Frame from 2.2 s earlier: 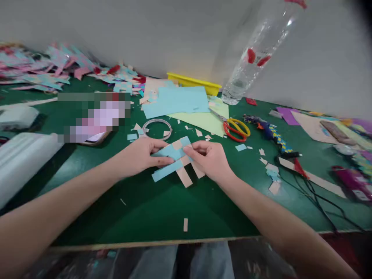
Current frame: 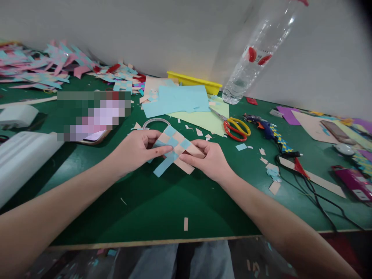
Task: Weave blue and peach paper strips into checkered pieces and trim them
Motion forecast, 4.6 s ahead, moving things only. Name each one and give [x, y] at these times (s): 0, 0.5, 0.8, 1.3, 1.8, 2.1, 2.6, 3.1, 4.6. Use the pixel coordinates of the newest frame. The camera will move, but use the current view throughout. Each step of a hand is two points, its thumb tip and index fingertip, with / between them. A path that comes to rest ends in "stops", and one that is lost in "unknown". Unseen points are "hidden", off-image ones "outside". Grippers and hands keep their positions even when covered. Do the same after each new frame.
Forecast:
blue and peach woven paper piece: [176, 147] [177, 144] [177, 141] [176, 152] [172, 157] [170, 150] [172, 157] [174, 165] [178, 158]
left hand: [174, 149]/[170, 152] [173, 146]/[171, 143] [169, 145]/[171, 140] [170, 146]/[167, 132] [173, 146]/[172, 137] [169, 141]/[169, 132] [168, 147]/[171, 143] [176, 159]/[180, 145] [176, 161]/[173, 159]
right hand: [180, 158]/[182, 152] [185, 153]/[186, 146] [183, 162]/[183, 146] [189, 156]/[185, 156] [186, 161]/[183, 164] [179, 180]/[177, 168] [198, 149]/[193, 142] [202, 142]/[196, 139] [192, 163]/[180, 162]

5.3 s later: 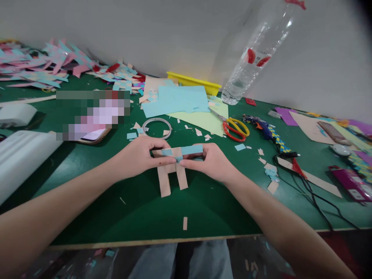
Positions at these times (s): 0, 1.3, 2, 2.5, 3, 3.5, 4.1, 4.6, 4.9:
blue and peach woven paper piece: [175, 160] [177, 155] [177, 151] [176, 152] [177, 151] [174, 154] [175, 155] [176, 155] [179, 151]
left hand: [177, 160]/[166, 163] [176, 157]/[178, 139] [177, 163]/[178, 153] [177, 163]/[176, 153] [176, 158]/[178, 152] [176, 157]/[176, 157] [176, 157]/[174, 164] [178, 156]/[171, 167] [179, 163]/[179, 163]
right hand: [181, 166]/[182, 161] [183, 157]/[184, 156] [185, 152]/[184, 147] [183, 156]/[183, 152] [183, 155]/[183, 152] [181, 157]/[186, 160] [180, 159]/[190, 162] [179, 162]/[186, 165] [184, 153]/[187, 160]

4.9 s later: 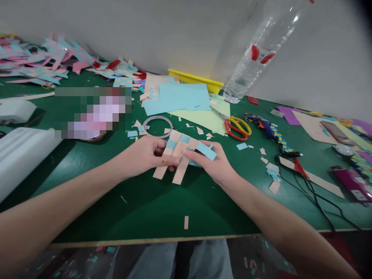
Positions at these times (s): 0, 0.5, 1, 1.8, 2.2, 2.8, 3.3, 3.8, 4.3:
blue and peach woven paper piece: [180, 150] [180, 152] [176, 150] [169, 163] [168, 164] [168, 170] [167, 172] stops
left hand: [180, 162]/[180, 162] [181, 162]/[179, 166] [178, 152]/[176, 156] [179, 151]/[178, 152] [178, 153]/[177, 150] [177, 155]/[178, 155] [178, 155]/[178, 157] [180, 162]/[181, 153] [178, 166]/[179, 163]
right hand: [186, 152]/[189, 159] [184, 158]/[191, 162] [187, 151]/[191, 154] [187, 152]/[186, 158] [186, 154]/[187, 158] [182, 158]/[182, 161] [181, 159]/[182, 162] [182, 159]/[182, 161] [180, 162]/[182, 164]

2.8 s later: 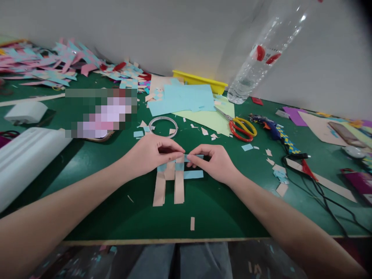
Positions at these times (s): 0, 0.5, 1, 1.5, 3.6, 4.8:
blue and peach woven paper piece: [174, 170] [173, 172] [174, 173] [173, 174] [184, 150] [181, 155]
left hand: [183, 155]/[184, 155] [183, 156]/[183, 158] [186, 163]/[186, 154] [184, 166]/[185, 164] unknown
right hand: [189, 158]/[188, 161] [188, 159]/[188, 162] [188, 159]/[188, 161] [186, 162]/[188, 164] [198, 150]/[193, 151] [193, 158]/[190, 161]

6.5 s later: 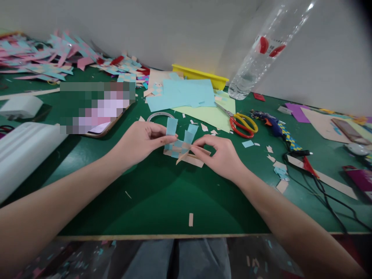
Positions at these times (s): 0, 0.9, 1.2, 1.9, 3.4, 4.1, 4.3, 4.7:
blue and peach woven paper piece: [181, 146] [183, 162] [184, 156] [172, 149] [166, 137] [167, 134] [170, 129] [170, 127]
red and yellow handled scissors: [236, 119] [236, 119] [236, 119] [234, 118] [212, 129] [199, 142] [201, 139] [202, 139]
left hand: [179, 139]/[168, 149] [181, 152]/[182, 141] [182, 150]/[185, 142] [173, 139]/[175, 134] [162, 123]/[165, 125] [162, 122]/[165, 123] [164, 119]/[165, 125] [163, 125]/[164, 129]
right hand: [194, 149]/[193, 153] [193, 150]/[193, 152] [196, 145]/[196, 148] [237, 125]/[243, 118] [211, 142]/[219, 120] [205, 153]/[203, 140] [207, 149]/[206, 136] [208, 146]/[209, 137]

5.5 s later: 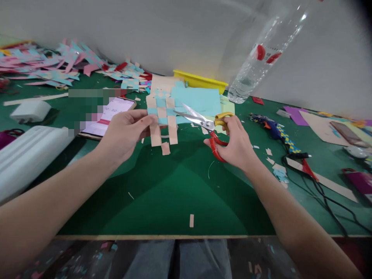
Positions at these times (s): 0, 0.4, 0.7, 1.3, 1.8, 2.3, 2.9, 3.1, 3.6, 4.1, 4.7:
blue and peach woven paper piece: [164, 115] [171, 125] [173, 127] [173, 127] [174, 127] [174, 128] [174, 128] [172, 127] [171, 126] [173, 126] [173, 127]
red and yellow handled scissors: [213, 128] [202, 138] [201, 140] [202, 138] [203, 139] [214, 127] [227, 119] [222, 122] [207, 136] stops
left hand: [157, 117]/[159, 119] [164, 126]/[165, 127] [163, 126]/[166, 129] [164, 127]/[165, 127] [165, 127]/[165, 127] [166, 127]/[165, 127] [168, 131]/[169, 126] [168, 129]/[167, 126] [167, 127]/[166, 126] [167, 126]/[167, 126] [168, 127]/[170, 127]
right hand: [206, 141]/[216, 125] [204, 147]/[207, 130] [206, 146]/[207, 130] [206, 147]/[209, 131] [208, 144]/[210, 133] [212, 137]/[219, 130] [215, 130]/[226, 123] [210, 134]/[225, 121] [211, 140]/[214, 129] [211, 141]/[212, 129] [214, 139]/[214, 131]

